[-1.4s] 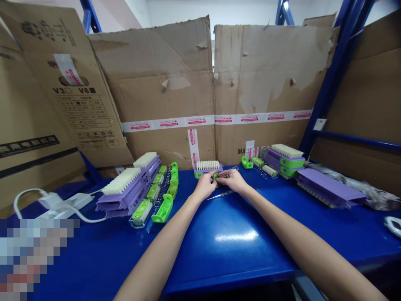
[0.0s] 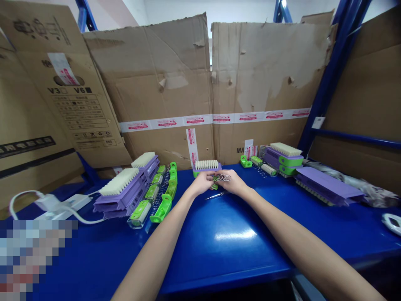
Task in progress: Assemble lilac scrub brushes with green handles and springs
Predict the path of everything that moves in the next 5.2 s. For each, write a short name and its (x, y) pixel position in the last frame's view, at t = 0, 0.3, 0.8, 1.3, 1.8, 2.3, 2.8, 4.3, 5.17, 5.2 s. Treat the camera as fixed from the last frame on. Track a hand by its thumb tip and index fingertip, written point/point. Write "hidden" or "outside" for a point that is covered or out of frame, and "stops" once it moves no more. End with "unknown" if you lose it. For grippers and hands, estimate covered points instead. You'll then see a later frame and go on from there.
small green insert block: (214, 182) (214, 182) (214, 184) (214, 184) (214, 184) (215, 181) (214, 179) (212, 178) (210, 175) (210, 175)
metal coil spring: (222, 178) (221, 177) (220, 178) (221, 179) (221, 179) (221, 179) (218, 175) (227, 169) (223, 169) (223, 169)
left hand: (215, 184)/(222, 175) (217, 185)/(222, 176) (216, 186)/(223, 179) (215, 187)/(224, 180) (215, 187)/(224, 182) (215, 184)/(220, 172) (214, 181)/(216, 172) (215, 172)/(214, 169) (213, 171)/(209, 165) (214, 171)/(210, 166)
right hand: (216, 181)/(213, 179) (216, 181)/(214, 180) (217, 183)/(216, 180) (217, 185)/(216, 181) (217, 186)/(217, 180) (221, 182)/(218, 181) (215, 180)/(213, 179) (214, 177)/(214, 171) (224, 161)/(228, 167) (225, 160)/(228, 167)

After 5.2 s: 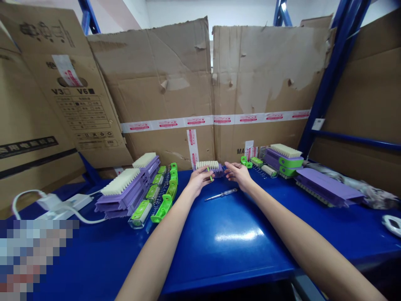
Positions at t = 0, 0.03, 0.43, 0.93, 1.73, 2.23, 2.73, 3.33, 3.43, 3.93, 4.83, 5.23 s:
small green insert block: (211, 176) (211, 176) (206, 177) (206, 180) (212, 175) (219, 170) (229, 170) (233, 172) (234, 173) (233, 166) (237, 161) (234, 163)
metal coil spring: (224, 171) (224, 170) (225, 167) (226, 169) (220, 157) (217, 156) (221, 158) (223, 163) (223, 164) (222, 161) (221, 163) (218, 164)
left hand: (213, 172)/(210, 167) (214, 172)/(210, 167) (210, 170)/(207, 170) (214, 175)/(209, 170) (214, 170)/(205, 171) (218, 171)/(218, 170) (216, 180)/(219, 171) (212, 178)/(205, 163) (213, 179)/(206, 166) (213, 178)/(203, 167) (203, 175)/(196, 159) (203, 176)/(197, 160)
right hand: (224, 162)/(228, 168) (225, 162)/(228, 168) (231, 163)/(233, 168) (233, 165)/(234, 168) (222, 162)/(226, 163) (220, 164)/(221, 165) (230, 161)/(232, 161) (234, 161)/(234, 166) (234, 161)/(233, 167) (232, 157)/(230, 159) (232, 159)/(231, 152) (228, 160)/(228, 152)

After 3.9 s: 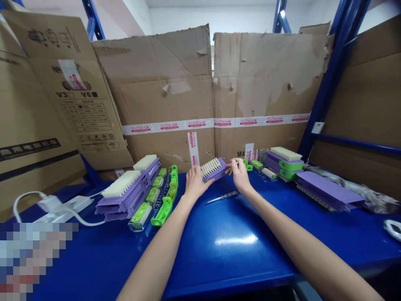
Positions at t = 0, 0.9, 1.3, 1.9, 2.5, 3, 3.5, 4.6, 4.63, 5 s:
lilac scrub brush body: (212, 169) (204, 168) (204, 170) (207, 172) stops
small green insert block: (233, 168) (238, 164) (234, 166) (219, 176) (220, 173) (215, 173) stops
metal coil spring: (222, 164) (221, 165) (219, 166) (213, 170) (213, 170) hidden hidden hidden hidden hidden
left hand: (213, 180)/(203, 169) (204, 177)/(197, 162) (204, 178)/(198, 163) (208, 180)/(203, 164) (207, 180)/(201, 164) (208, 181)/(204, 165) stops
right hand: (232, 160)/(230, 162) (233, 162)/(232, 155) (229, 163)/(228, 155) (212, 175)/(214, 165) (213, 175)/(213, 165) (213, 176)/(211, 166) (214, 176)/(214, 166) (215, 180)/(213, 165) stops

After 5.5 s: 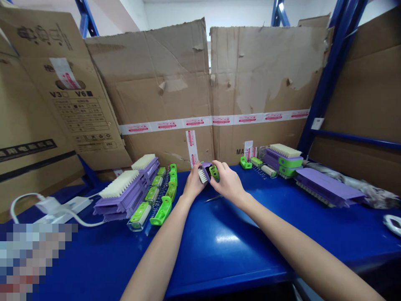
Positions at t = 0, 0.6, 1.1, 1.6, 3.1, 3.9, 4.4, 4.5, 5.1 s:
lilac scrub brush body: (205, 172) (206, 172) (208, 171) (209, 172) (211, 170) (210, 169) (214, 171) stops
left hand: (206, 179)/(202, 164) (207, 178)/(202, 164) (212, 177)/(202, 166) (215, 179)/(203, 163) (210, 175)/(207, 166) (207, 176)/(206, 166) (210, 176)/(207, 165) (210, 177)/(208, 165) (215, 176)/(216, 172)
right hand: (214, 176)/(212, 163) (213, 176)/(211, 162) (214, 172)/(211, 159) (215, 173)/(208, 162) (220, 175)/(211, 167) (216, 176)/(210, 172) (219, 177)/(218, 158) stops

